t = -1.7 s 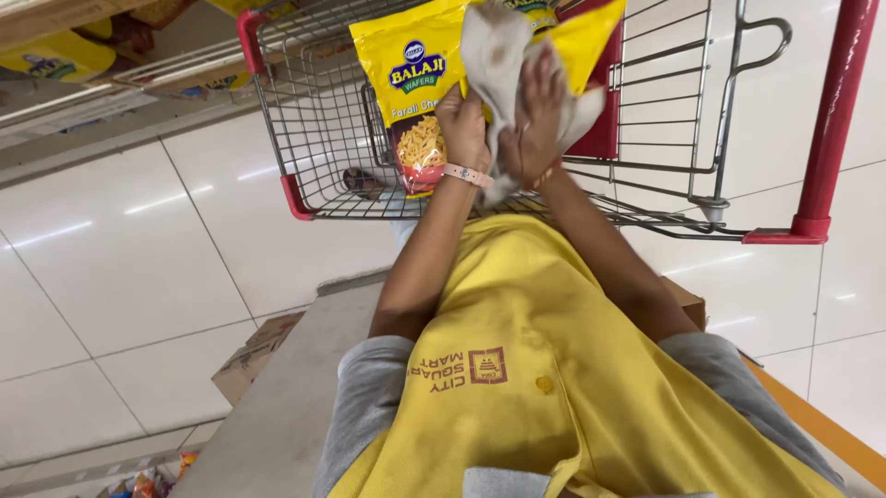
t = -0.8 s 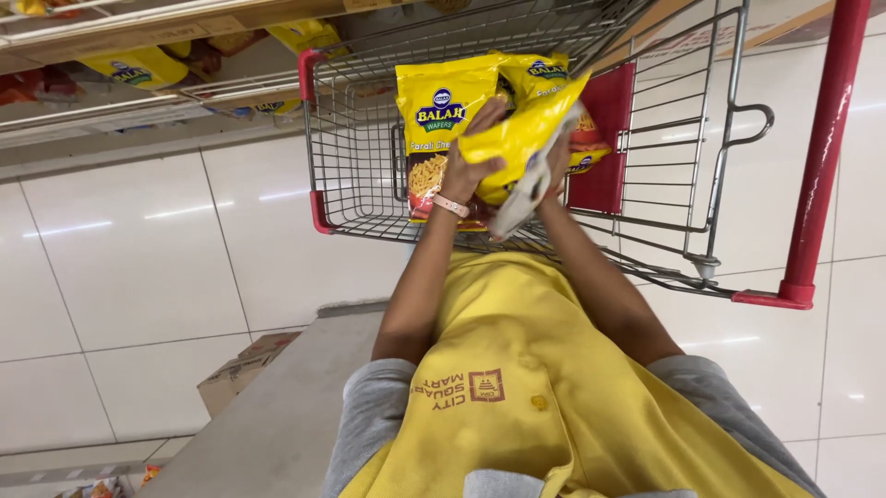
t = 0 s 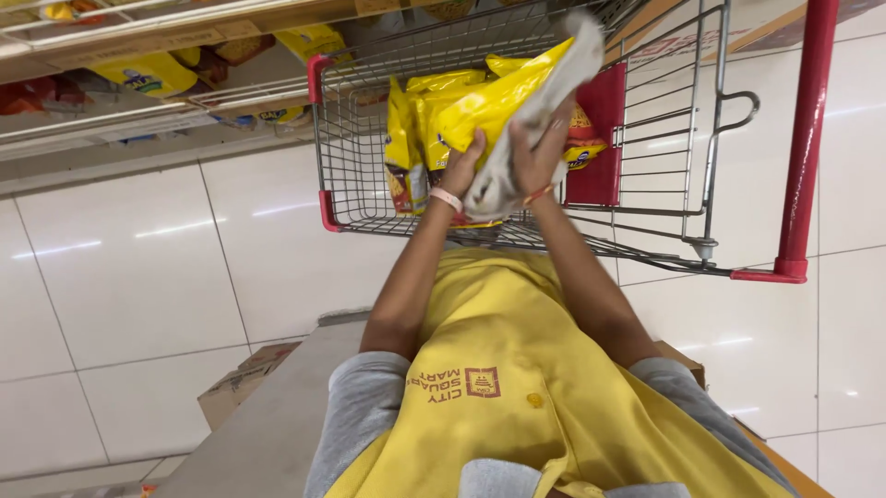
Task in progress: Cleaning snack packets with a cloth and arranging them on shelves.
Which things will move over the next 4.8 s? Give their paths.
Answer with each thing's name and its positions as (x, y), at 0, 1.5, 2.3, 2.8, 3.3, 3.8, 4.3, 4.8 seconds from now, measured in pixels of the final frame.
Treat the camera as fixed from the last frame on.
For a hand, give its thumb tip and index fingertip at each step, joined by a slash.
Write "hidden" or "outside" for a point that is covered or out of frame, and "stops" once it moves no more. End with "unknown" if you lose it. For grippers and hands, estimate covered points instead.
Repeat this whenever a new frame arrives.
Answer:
grey-white cleaning cloth: (533, 125) (492, 217) stops
yellow Balaji snack packet: (501, 108) (473, 67) (494, 108) (525, 83) (544, 68) (593, 22) outside outside
left hand: (481, 131)/(483, 116) (393, 30)/(416, 9) (432, 33)/(432, 47) (518, 171)/(487, 115) (525, 170)/(499, 105) (549, 140)/(524, 60) (589, 87)/outside outside
right hand: (516, 123)/(570, 87) (541, 137)/(549, 118) (529, 177)/(526, 158) (541, 161)/(546, 139) (542, 175)/(557, 131) (567, 139)/(588, 89) (615, 83)/(664, 1) outside

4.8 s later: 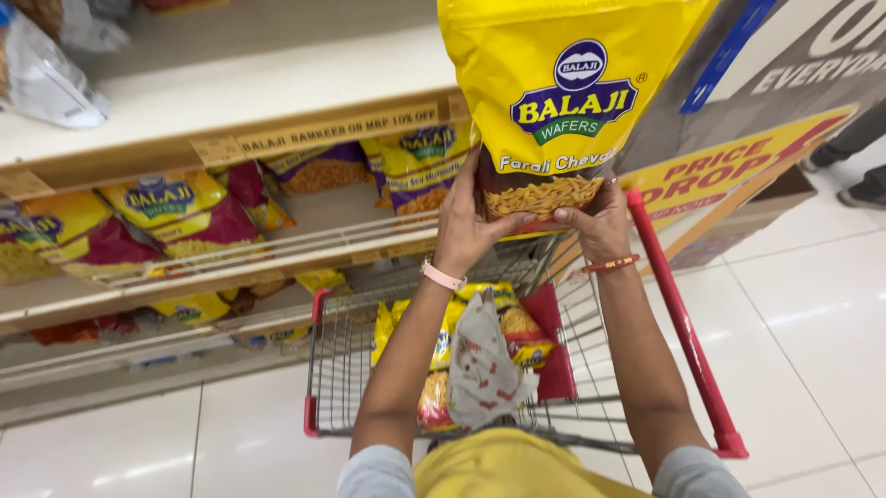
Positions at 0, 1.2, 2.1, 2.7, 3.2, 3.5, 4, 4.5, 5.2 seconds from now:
grey-white cleaning cloth: (485, 367) (485, 367) (485, 367) (485, 367) (485, 367) (485, 367) (485, 367) (485, 367) (479, 341)
yellow Balaji snack packet: (561, 104) outside outside outside outside outside outside hidden hidden
left hand: (532, 219)/(477, 149) (586, 52)/outside (574, 28)/outside (568, 70)/outside (551, 76)/outside (551, 76)/outside (540, 54)/outside (487, 169)/(493, 155) (471, 356)/(466, 322)
right hand: (555, 212)/(576, 164) (610, 44)/outside (606, 16)/outside (604, 31)/outside (601, 38)/outside (607, 42)/outside (616, 37)/outside (571, 173)/(593, 149) (507, 336)/(515, 308)

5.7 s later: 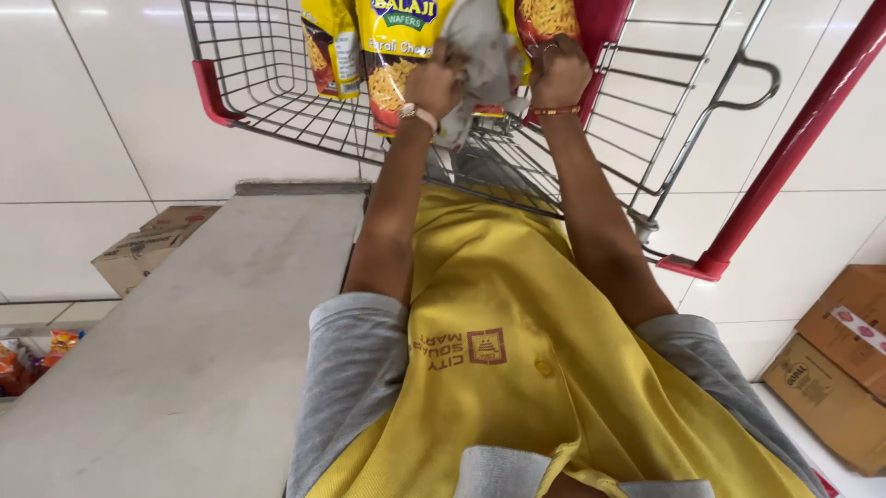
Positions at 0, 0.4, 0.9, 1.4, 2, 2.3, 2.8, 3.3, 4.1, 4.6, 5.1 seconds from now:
grey-white cleaning cloth: (479, 58) (376, 43) (478, 1) (529, 73) outside (502, 105) (500, 59) outside outside (546, 36) (534, 60)
yellow Balaji snack packet: (548, 19) (499, 43) (498, 46) (509, 39) (491, 45) (509, 39) (496, 35) (488, 46) (487, 40) (495, 37) (496, 55)
left hand: (452, 77)/(462, 54) (339, 63)/(336, 57) (462, 12)/outside (487, 120)/(470, 96) (460, 140)/(454, 120) (444, 126)/(454, 109) (431, 121)/(430, 95) (435, 129)/(438, 108) (439, 61)/(436, 58) (461, 24)/(444, 47) (474, 18)/(519, 25)
right hand: (540, 54)/(541, 54) (459, 95)/(456, 92) (461, 129)/(460, 121) (558, 67)/(577, 32) outside (466, 148)/(459, 97) (478, 139)/(496, 95) outside outside (524, 24)/(570, 4) (504, 98)/(540, 51)

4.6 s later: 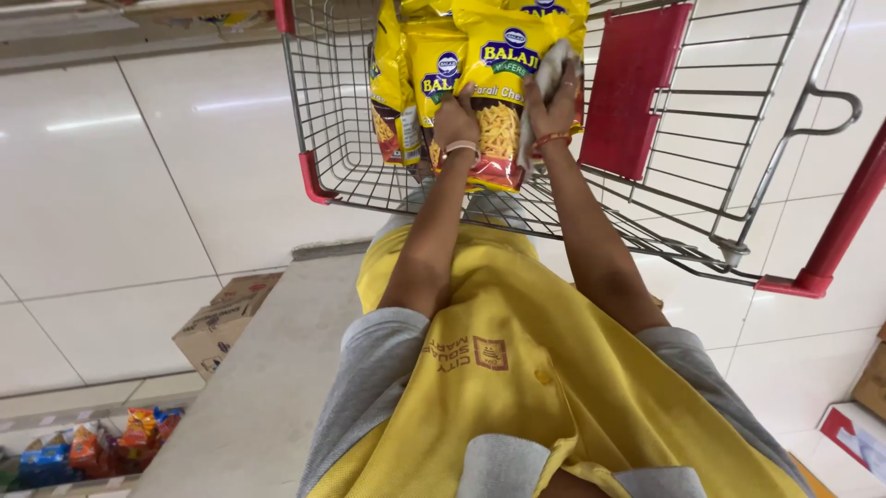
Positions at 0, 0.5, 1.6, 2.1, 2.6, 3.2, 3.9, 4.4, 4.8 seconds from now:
grey-white cleaning cloth: (548, 86) (543, 110) (487, 95) (503, 32) outside (387, 126) (433, 111) (517, 138) (575, 204)
yellow Balaji snack packet: (501, 90) (504, 106) (501, 117) (465, 94) (473, 106) (465, 54) (435, 23) (472, 56) (505, 31)
left hand: (469, 83)/(456, 103) (481, 77)/(522, 77) (474, 91)/(510, 73) (453, 80)/(489, 60) (374, 84)/(409, 64) (364, 74)/(397, 56) outside (439, 15)/(445, 2) (508, 52)/outside
right hand: (527, 77)/(568, 54) (515, 145)/(543, 100) (486, 157)/(483, 106) (493, 129)/(503, 79) (492, 43)/outside (442, 182)/(398, 141) (471, 172)/(469, 125) (529, 157)/(523, 142) (493, 151)/(519, 90)

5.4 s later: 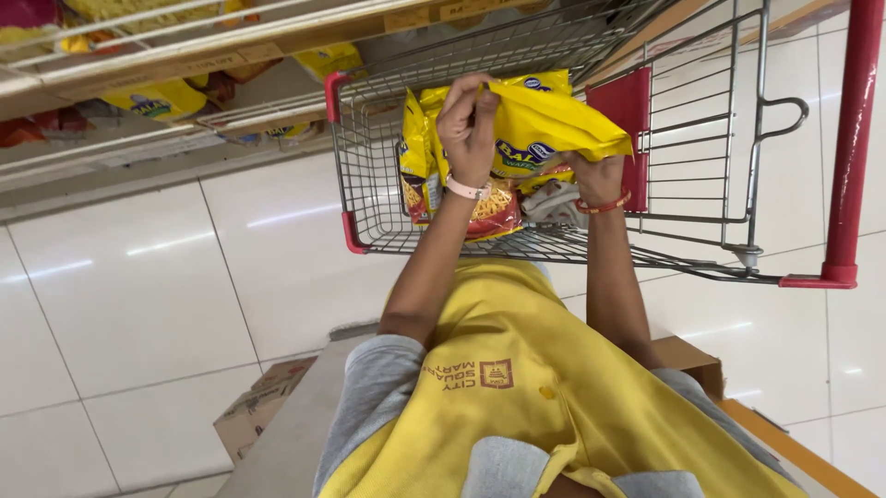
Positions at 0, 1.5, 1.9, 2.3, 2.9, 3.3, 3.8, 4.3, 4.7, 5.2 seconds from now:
yellow Balaji snack packet: (540, 131) outside outside hidden hidden hidden hidden hidden hidden hidden
left hand: (494, 93)/(500, 95) (621, 85)/outside outside unknown
right hand: (564, 150)/(583, 116) (652, 67)/outside outside unknown

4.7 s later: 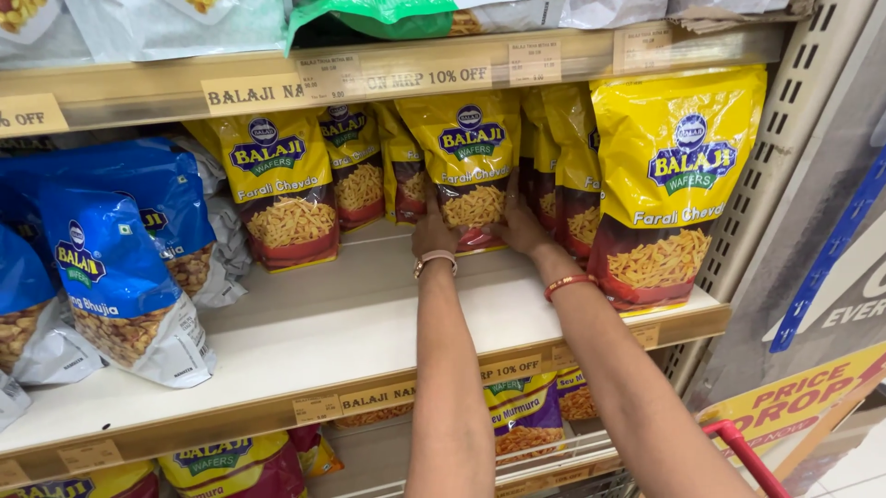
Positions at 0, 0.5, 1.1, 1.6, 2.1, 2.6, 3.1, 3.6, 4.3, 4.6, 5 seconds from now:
yellow Balaji snack packet: (471, 166) (474, 164) (470, 190) hidden hidden hidden hidden hidden hidden hidden hidden
left hand: (467, 230)/(427, 181) (463, 241)/(433, 190) (468, 286)/(440, 237) unknown
right hand: (486, 229)/(519, 167) (495, 226)/(519, 171) (508, 264)/(503, 222) unknown

